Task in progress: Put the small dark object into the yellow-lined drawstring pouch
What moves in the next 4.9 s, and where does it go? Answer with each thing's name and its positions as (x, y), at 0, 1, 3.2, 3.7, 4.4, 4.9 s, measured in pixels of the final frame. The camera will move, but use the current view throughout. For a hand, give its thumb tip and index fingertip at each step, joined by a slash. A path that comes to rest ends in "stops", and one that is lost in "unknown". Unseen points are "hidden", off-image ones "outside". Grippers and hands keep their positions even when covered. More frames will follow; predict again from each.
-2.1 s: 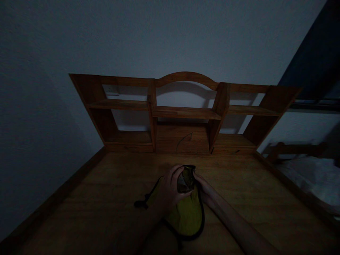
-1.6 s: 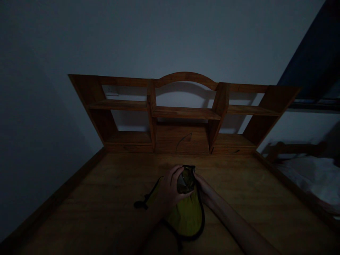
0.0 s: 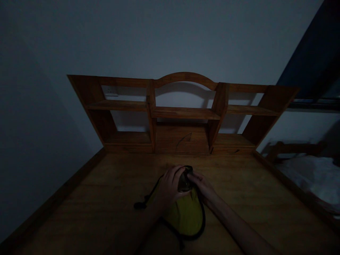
small dark glass object: (185, 181) (183, 179) (181, 179) (192, 177) stops
yellow cloth pouch with black trim: (181, 208) (183, 208) (185, 206) (185, 206) (192, 198) (191, 204)
left hand: (190, 190)/(185, 169) (188, 186)/(181, 166) (187, 185)/(182, 168) (197, 187)/(192, 167) stops

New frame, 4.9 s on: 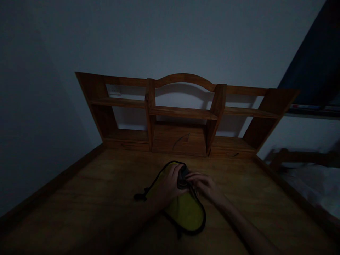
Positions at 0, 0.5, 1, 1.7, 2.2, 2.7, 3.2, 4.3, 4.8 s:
small dark glass object: (183, 178) (183, 176) (181, 171) (184, 177) (181, 171) (186, 177) (183, 172) stops
yellow cloth pouch with black trim: (180, 203) (178, 197) (179, 200) (168, 205) (169, 204) (166, 208) (170, 202) (172, 203) (176, 198)
left hand: (189, 188)/(185, 166) (182, 181)/(187, 169) (178, 176)/(186, 168) (180, 180)/(186, 166) (177, 177)/(183, 166) (181, 180)/(188, 171) (182, 179)/(188, 167) (180, 180)/(188, 168) (180, 176)/(192, 171)
right hand: (195, 182)/(188, 181) (192, 187)/(183, 182) (194, 192)/(180, 176) (183, 190)/(182, 186) (189, 191)/(180, 182) (185, 195)/(183, 189) (186, 188)/(183, 183) (186, 188)/(185, 186) (189, 184)/(187, 179)

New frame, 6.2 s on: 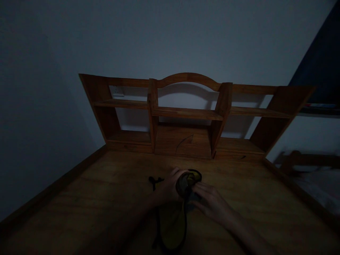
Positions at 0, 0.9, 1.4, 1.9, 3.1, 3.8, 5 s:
small dark glass object: (185, 183) (190, 178) (193, 173) (188, 177) (190, 178) (187, 180) (186, 180)
yellow cloth pouch with black trim: (174, 214) (185, 209) (191, 206) (188, 213) stops
left hand: (189, 198)/(191, 173) (185, 185)/(197, 176) (187, 181)/(186, 168) (183, 174)/(186, 168) (184, 176)/(188, 171) (191, 194)/(189, 167) (189, 197)/(190, 168)
right hand: (193, 200)/(188, 195) (193, 191)/(191, 184) (199, 183)/(197, 176) (199, 192)/(192, 179) (195, 194)/(191, 187) (194, 192)/(191, 184) (193, 193)/(190, 187)

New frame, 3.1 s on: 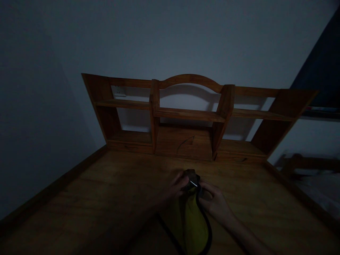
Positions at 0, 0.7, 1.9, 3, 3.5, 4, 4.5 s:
left hand: (186, 178)/(189, 173) (192, 196)/(191, 169) (190, 199)/(191, 170) (189, 198)/(190, 170) (189, 200)/(191, 171) (190, 200)/(191, 171) (190, 197)/(189, 170)
right hand: (196, 197)/(192, 190) (196, 195)/(193, 187) (194, 195)/(191, 189) (196, 193)/(191, 188) (195, 193)/(195, 191) (195, 193)/(196, 191) (196, 189)/(195, 189)

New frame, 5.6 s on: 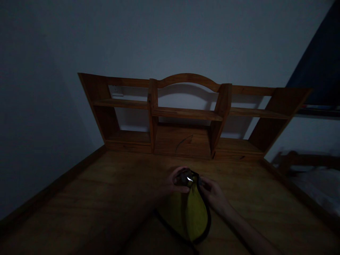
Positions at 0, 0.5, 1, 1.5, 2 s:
yellow cloth pouch with black trim: (186, 210) (187, 211) (192, 213) stops
left hand: (189, 193)/(187, 168) (189, 193)/(188, 169) (191, 193)/(191, 168) (189, 189)/(199, 177) (194, 193)/(190, 168)

